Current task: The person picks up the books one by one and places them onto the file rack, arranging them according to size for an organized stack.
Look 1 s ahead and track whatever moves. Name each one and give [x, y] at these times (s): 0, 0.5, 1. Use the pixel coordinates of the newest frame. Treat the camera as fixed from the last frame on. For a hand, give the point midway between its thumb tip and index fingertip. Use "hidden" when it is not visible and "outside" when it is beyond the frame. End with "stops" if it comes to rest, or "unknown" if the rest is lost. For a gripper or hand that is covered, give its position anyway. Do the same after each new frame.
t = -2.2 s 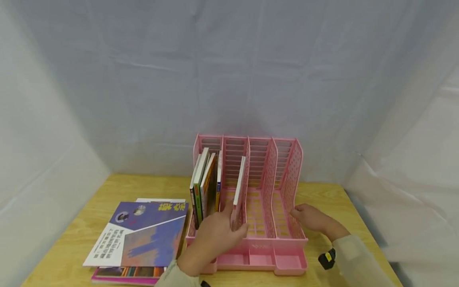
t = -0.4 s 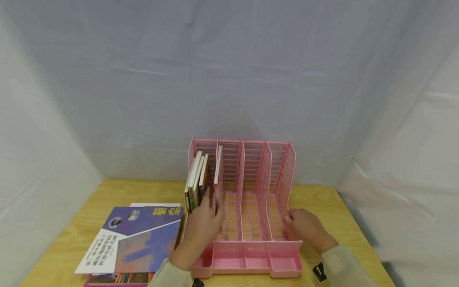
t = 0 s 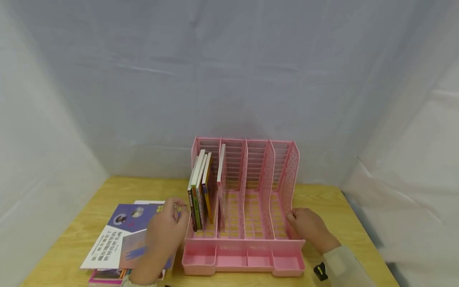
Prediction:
left hand: [183, 205] [183, 210] [187, 217]

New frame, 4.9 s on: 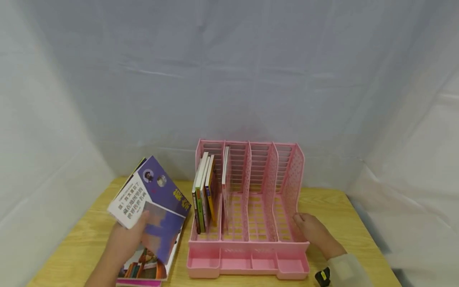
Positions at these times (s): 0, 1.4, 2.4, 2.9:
purple and white book: [152, 206] [152, 196] [157, 195] [156, 195]

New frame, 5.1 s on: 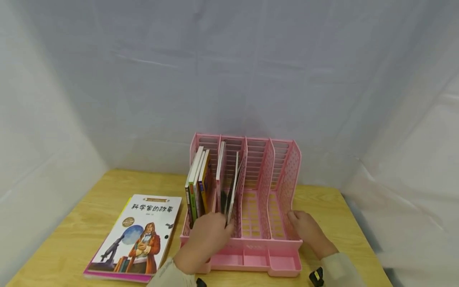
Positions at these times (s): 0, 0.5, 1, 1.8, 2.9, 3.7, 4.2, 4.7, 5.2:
left hand: [223, 225] [215, 211] [220, 218] [199, 211] [181, 214] [184, 214] [130, 206] [128, 221] [127, 220]

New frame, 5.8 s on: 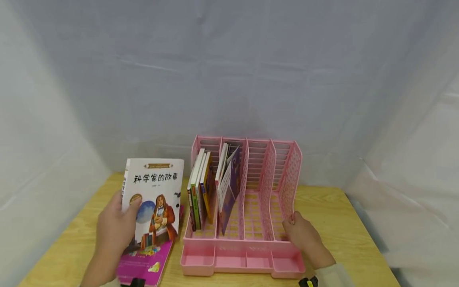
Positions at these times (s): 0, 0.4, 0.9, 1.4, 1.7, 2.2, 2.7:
white book with scientist illustration: [151, 205] [151, 192] [148, 192] [156, 190] [151, 190] [157, 188] hidden
left hand: [131, 192] [139, 196] [151, 199] [157, 200] stops

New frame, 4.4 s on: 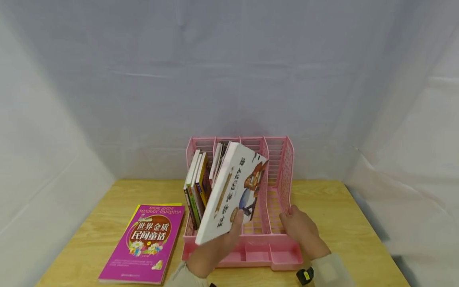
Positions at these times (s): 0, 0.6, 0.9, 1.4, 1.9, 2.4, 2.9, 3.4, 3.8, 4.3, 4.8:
white book with scientist illustration: hidden [235, 184] [235, 185] [257, 194] [256, 191] [243, 182] stops

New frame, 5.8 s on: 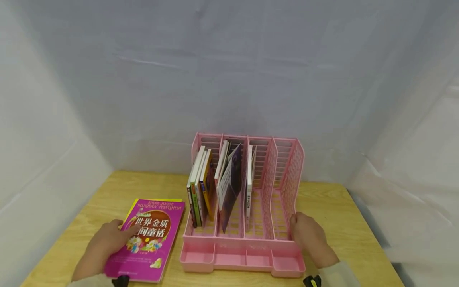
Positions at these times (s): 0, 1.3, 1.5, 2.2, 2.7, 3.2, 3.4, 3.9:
magenta book: [147, 239] [146, 210] [142, 194] [151, 200] [148, 200] [148, 200] [148, 200] [154, 198]
left hand: [129, 222] [129, 198] [130, 191] [148, 202] [145, 202] [145, 202] [145, 203] [149, 205]

